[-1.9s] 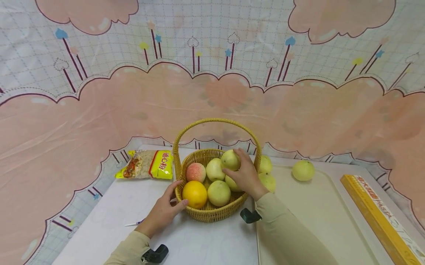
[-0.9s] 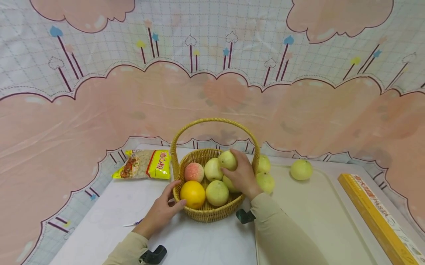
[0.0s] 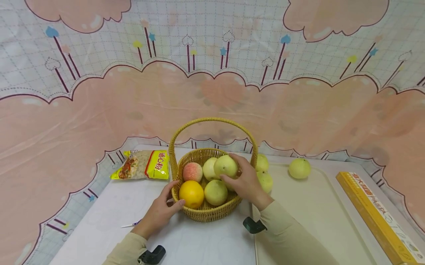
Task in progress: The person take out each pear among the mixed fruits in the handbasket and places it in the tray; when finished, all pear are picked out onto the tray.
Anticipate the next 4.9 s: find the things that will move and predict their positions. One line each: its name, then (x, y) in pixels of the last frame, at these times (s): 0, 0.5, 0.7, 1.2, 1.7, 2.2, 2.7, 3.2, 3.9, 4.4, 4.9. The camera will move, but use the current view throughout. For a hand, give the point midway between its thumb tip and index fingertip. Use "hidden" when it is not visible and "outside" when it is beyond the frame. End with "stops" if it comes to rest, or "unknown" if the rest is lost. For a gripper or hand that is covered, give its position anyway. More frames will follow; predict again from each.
pale green pear: (226, 168) (240, 182) (252, 186) (278, 187) (302, 188) (312, 186) (314, 188) (311, 190) (308, 192) (305, 188) (305, 186)
right hand: (221, 164) (235, 180) (246, 184) (273, 185) (298, 184) (308, 182) (312, 182) (308, 185) (306, 185) (303, 182) (302, 180)

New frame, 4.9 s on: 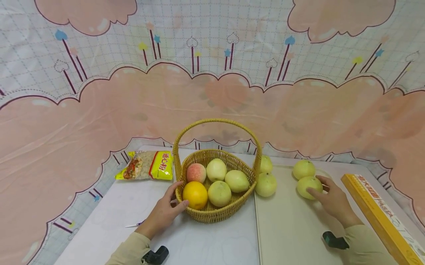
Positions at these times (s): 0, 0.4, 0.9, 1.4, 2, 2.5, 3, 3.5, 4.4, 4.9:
right hand: (307, 182) (309, 181) (306, 172) (280, 175) (242, 181) (224, 184) (214, 185) (210, 186) (208, 189) (207, 190)

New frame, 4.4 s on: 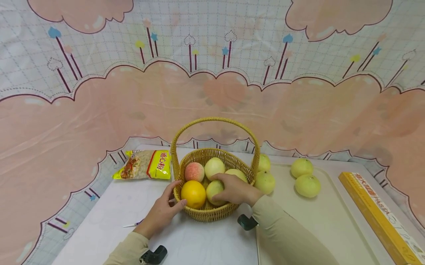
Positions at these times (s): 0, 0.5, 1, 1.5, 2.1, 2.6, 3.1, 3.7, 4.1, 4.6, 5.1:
round pale green pear: (216, 192) (216, 193) (216, 193) (216, 191) (218, 188) (237, 188) (260, 197) (270, 203) (269, 205) stops
right hand: (206, 188) (205, 189) (206, 190) (206, 187) (210, 182) (228, 182) (250, 192) (260, 197) (259, 199) (259, 201) (265, 201)

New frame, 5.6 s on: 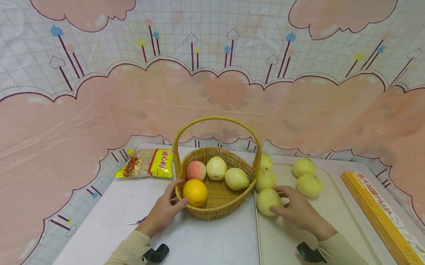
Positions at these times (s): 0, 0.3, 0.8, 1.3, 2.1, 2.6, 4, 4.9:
oval pale green pear: (237, 179) (237, 179) (237, 179) (237, 179) (237, 179) (236, 179) (228, 186) (223, 188)
right hand: (267, 197) (266, 196) (266, 195) (267, 189) (239, 181) (227, 177) (223, 178) (216, 186)

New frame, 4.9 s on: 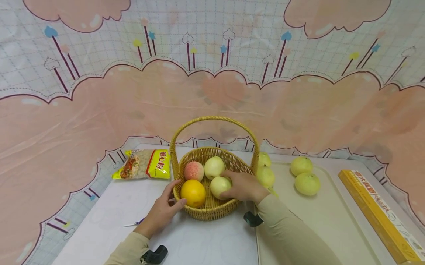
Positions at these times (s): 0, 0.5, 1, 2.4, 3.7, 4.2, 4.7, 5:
oval pale green pear: (221, 188) (221, 188) (225, 179) (279, 187) (309, 199) (315, 201) (319, 202) (320, 202)
right hand: (214, 186) (215, 185) (221, 179) (274, 184) (305, 196) (310, 196) (314, 196) (315, 196)

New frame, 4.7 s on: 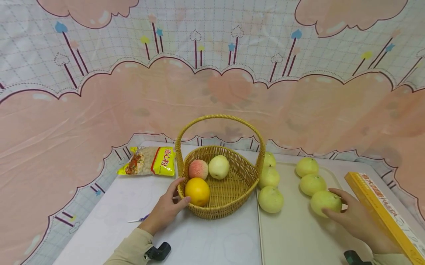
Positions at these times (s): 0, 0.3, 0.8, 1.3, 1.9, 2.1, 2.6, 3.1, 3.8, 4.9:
right hand: (320, 198) (321, 198) (322, 198) (319, 198) (322, 198) (321, 195) (302, 190) (270, 187) (231, 178) (216, 163)

